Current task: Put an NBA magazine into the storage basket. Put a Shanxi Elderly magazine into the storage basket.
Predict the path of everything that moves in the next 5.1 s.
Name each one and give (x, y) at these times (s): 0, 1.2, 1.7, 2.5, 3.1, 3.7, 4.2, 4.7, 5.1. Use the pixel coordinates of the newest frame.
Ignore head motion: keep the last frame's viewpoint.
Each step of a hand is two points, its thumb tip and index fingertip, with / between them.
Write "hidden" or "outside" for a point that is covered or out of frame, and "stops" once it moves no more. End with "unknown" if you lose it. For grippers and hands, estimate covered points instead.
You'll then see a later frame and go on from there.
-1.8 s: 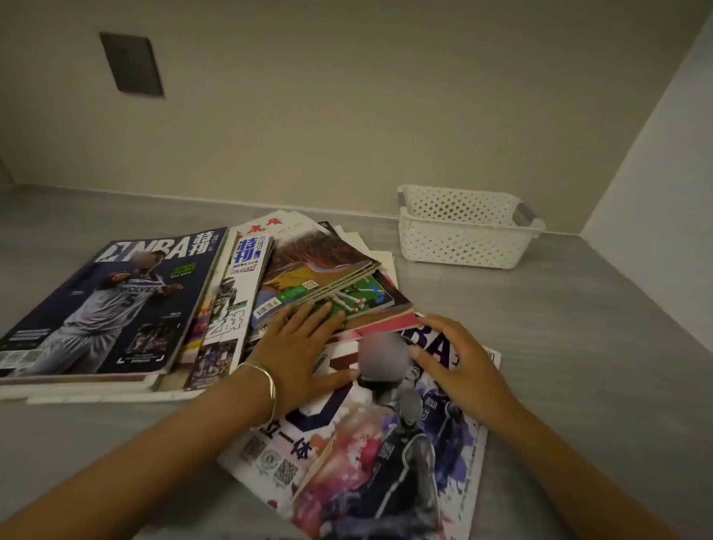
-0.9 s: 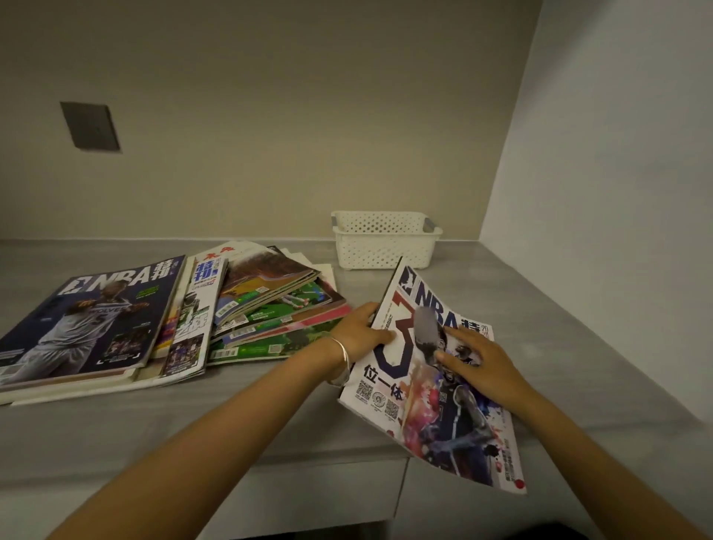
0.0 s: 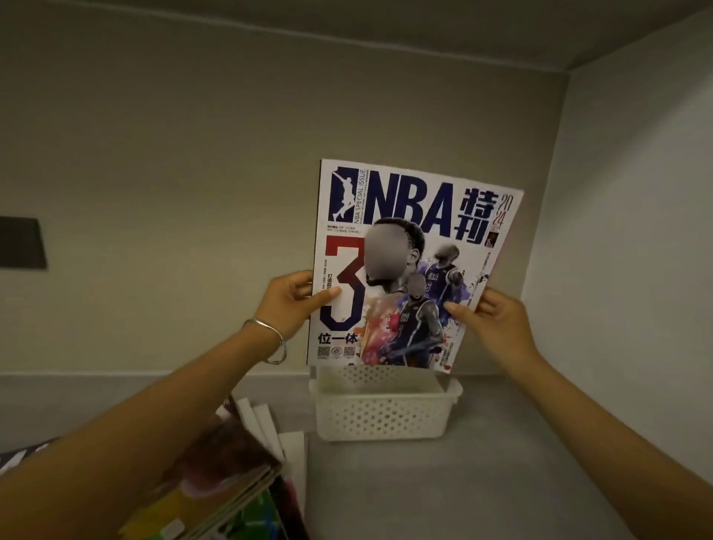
white NBA magazine with large 3: (403, 271) (378, 315) (376, 314) (357, 348) stops
Shanxi Elderly magazine with autumn forest cover: (206, 468) (206, 468) (206, 468) (187, 465) outside (332, 403) (384, 276) (393, 295) (385, 312)
left hand: (335, 292)/(336, 274) (336, 332)/(337, 323) (317, 326)/(312, 316) (175, 498)/(177, 448) outside (249, 391)/(257, 369) (322, 288)/(324, 276) (341, 309)/(341, 302) (335, 323)/(331, 316)
right hand: (448, 308)/(452, 290) (415, 338)/(414, 323) (422, 329)/(429, 317) (249, 458)/(262, 445) (315, 520)/(317, 504) (405, 350)/(411, 347) (433, 275)/(438, 266) (435, 303)/(439, 287) (425, 315)/(429, 304)

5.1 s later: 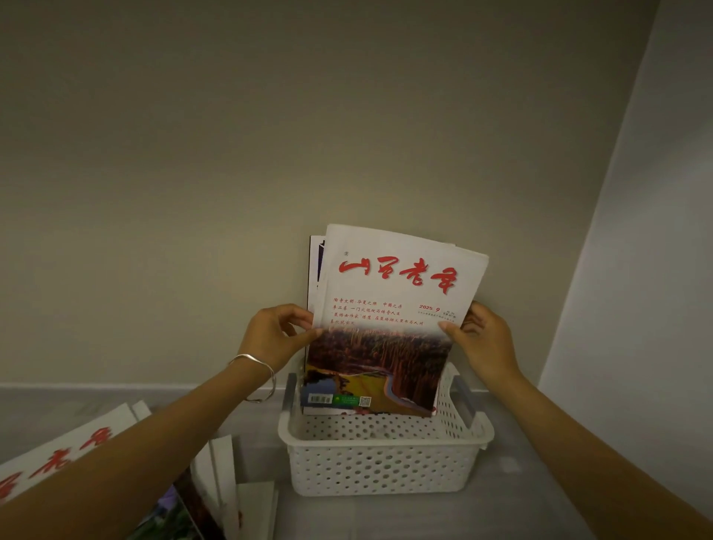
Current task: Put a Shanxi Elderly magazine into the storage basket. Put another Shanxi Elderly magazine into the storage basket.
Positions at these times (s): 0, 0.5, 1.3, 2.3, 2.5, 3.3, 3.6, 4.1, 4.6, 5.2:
Shanxi Elderly magazine with autumn forest cover: (388, 323) (379, 327) (304, 425) (304, 425) (304, 425) (304, 425) (304, 425) hidden hidden hidden
Shanxi Elderly magazine with green lake cover: (134, 490) (134, 490) (131, 519) outside outside (383, 247) (394, 279) (378, 330) (373, 328) (311, 410)
Shanxi Elderly magazine with autumn forest cover: hidden hidden hidden hidden hidden (102, 523) (102, 523) (102, 523) (102, 523) outside
left hand: (321, 332)/(317, 323) (313, 339)/(307, 331) outside/(167, 497) outside outside/(63, 519) (293, 247)/(289, 232) (321, 287)/(314, 275) (318, 331)/(310, 321) (301, 334)/(296, 321) (195, 499)/(193, 445)
right hand: (443, 323)/(448, 307) (434, 318)/(446, 311) (255, 492)/(261, 470) outside outside/(259, 521) (468, 270)/(469, 263) (456, 302)/(465, 298) (433, 337)/(443, 335) (444, 336)/(447, 327) (302, 442)/(298, 437)

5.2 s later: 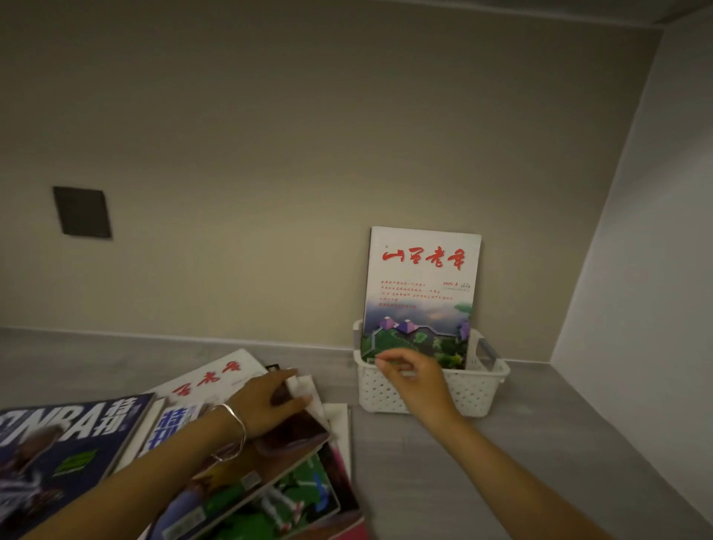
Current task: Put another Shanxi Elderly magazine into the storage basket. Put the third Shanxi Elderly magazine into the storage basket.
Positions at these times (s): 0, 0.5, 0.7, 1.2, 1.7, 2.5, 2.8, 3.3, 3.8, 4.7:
Shanxi Elderly magazine with autumn forest cover: (239, 434) (245, 470) (245, 522) outside (340, 449) (443, 241) (435, 271) (427, 291) (420, 301) (424, 238)
Audio-Visual English magazine: hidden hidden hidden hidden (254, 465) (254, 465) (254, 465) (254, 465) (254, 465) (282, 523)
left hand: (309, 397)/(295, 371) (301, 480)/(290, 419) (322, 512)/(317, 453) (306, 533)/(301, 458) (265, 378)/(266, 375) (385, 252)/(385, 245) (382, 282)/(379, 277) (379, 300)/(375, 295) (370, 308)/(364, 303) (310, 453)/(302, 406)
right hand: (375, 367)/(372, 365) (364, 435)/(355, 437) (360, 443)/(354, 442) (344, 460)/(346, 456) (408, 373)/(406, 361) (490, 267)/(494, 261) (477, 296)/(478, 291) (469, 307)/(470, 302) (463, 313)/(471, 312) (351, 462)/(349, 451)

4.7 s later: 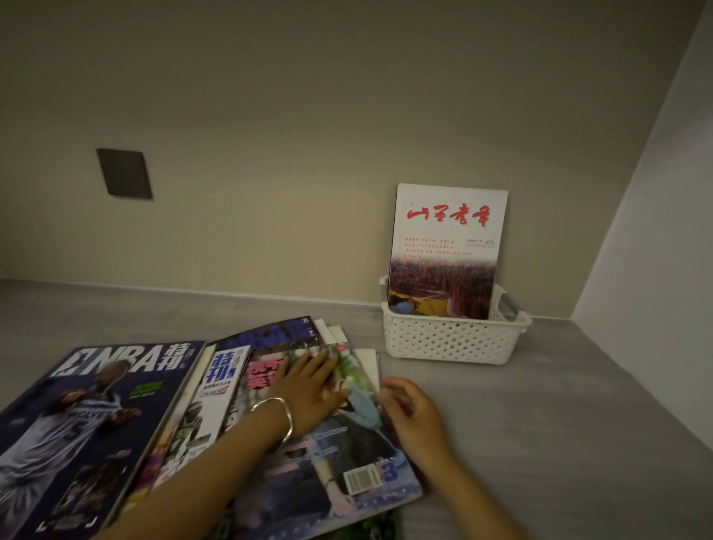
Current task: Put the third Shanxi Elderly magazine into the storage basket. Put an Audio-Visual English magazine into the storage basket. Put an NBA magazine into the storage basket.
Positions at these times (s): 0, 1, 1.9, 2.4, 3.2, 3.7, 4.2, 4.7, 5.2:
Audio-Visual English magazine: (323, 440) (435, 336) (458, 244) (445, 261) stops
NBA magazine with green court cover: (267, 340) (267, 340) (267, 340) (267, 340) (295, 396) (313, 448) (368, 468) (432, 328) (479, 197)
left hand: (345, 386)/(335, 348) (375, 319)/(382, 310) (415, 249)/(410, 242) (390, 259)/(390, 250) (317, 388)/(302, 350) (379, 465)/(369, 402) (327, 394)/(304, 360) (361, 269)/(372, 272) (412, 183)/(415, 180)
right hand: (382, 394)/(380, 384) (493, 305)/(492, 287) (498, 254)/(499, 251) (499, 274)/(502, 263) (410, 402)/(403, 392) (411, 410)/(408, 402) (431, 414)/(429, 404) (508, 294)/(507, 287) (535, 208)/(543, 200)

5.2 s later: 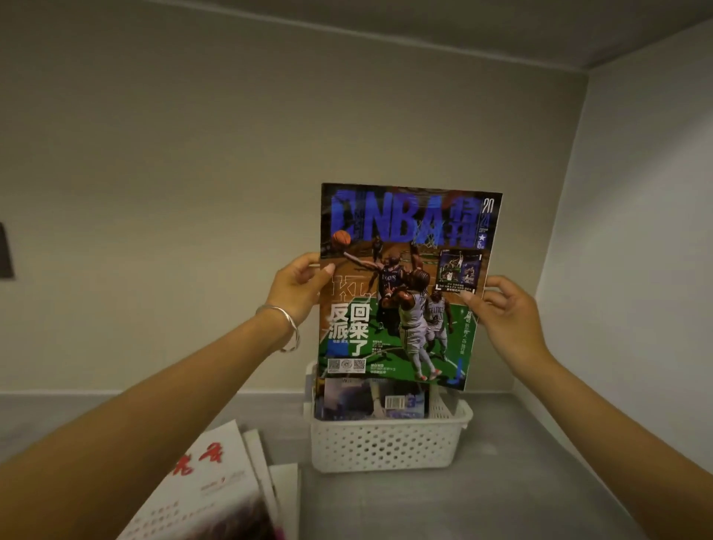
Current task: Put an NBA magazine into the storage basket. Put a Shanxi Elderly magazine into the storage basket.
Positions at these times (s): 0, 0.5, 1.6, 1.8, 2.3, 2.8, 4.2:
NBA magazine with green court cover: (401, 286) (384, 304) (378, 346) stops
Shanxi Elderly magazine with autumn forest cover: (206, 495) (206, 495) (206, 495) (206, 495) outside outside (400, 298)
left hand: (331, 267)/(336, 262) (323, 290)/(322, 284) (299, 354)/(298, 345) (271, 406)/(267, 387) (208, 524)/(209, 471) outside/(289, 529) (342, 311)/(339, 304)
right hand: (462, 294)/(468, 286) (433, 308)/(437, 300) (429, 354)/(434, 339) (395, 373)/(395, 357) outside/(320, 533) outside (449, 321)/(451, 311)

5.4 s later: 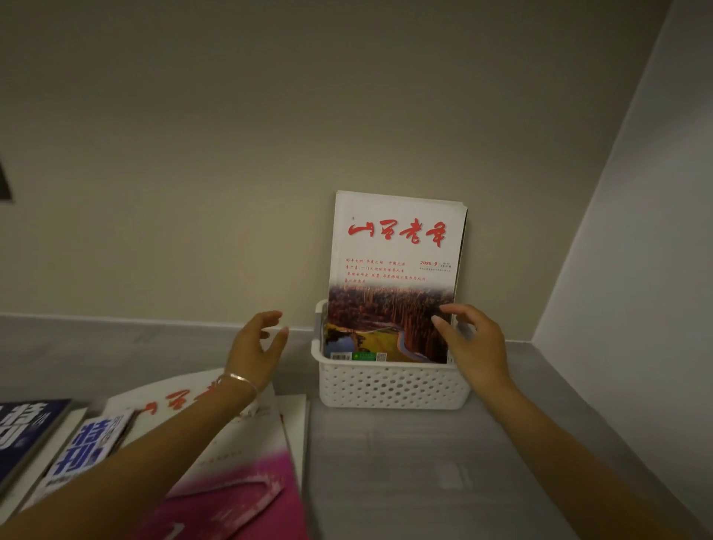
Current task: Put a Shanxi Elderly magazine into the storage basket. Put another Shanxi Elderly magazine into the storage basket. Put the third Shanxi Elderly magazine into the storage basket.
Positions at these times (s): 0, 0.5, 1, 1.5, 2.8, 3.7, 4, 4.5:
Shanxi Elderly magazine with pink cover: (217, 473) (214, 488) outside outside (405, 271) (392, 282) stops
Shanxi Elderly magazine with green lake cover: (235, 461) (235, 461) (235, 461) (235, 461) (235, 461) (235, 461) (235, 461) (284, 511)
left hand: (286, 327)/(280, 312) (236, 433)/(223, 388) (303, 514)/(283, 445) (275, 452)/(226, 392) (349, 265)/(342, 258) (282, 338)/(278, 321) (236, 436)/(231, 388) (266, 501)/(267, 440)
right hand: (435, 318)/(440, 309) (341, 456)/(336, 446) (331, 526)/(356, 466) (375, 505)/(372, 474) (458, 281)/(464, 274) (417, 329)/(418, 310) (358, 437)/(360, 410) (321, 512)/(340, 465)

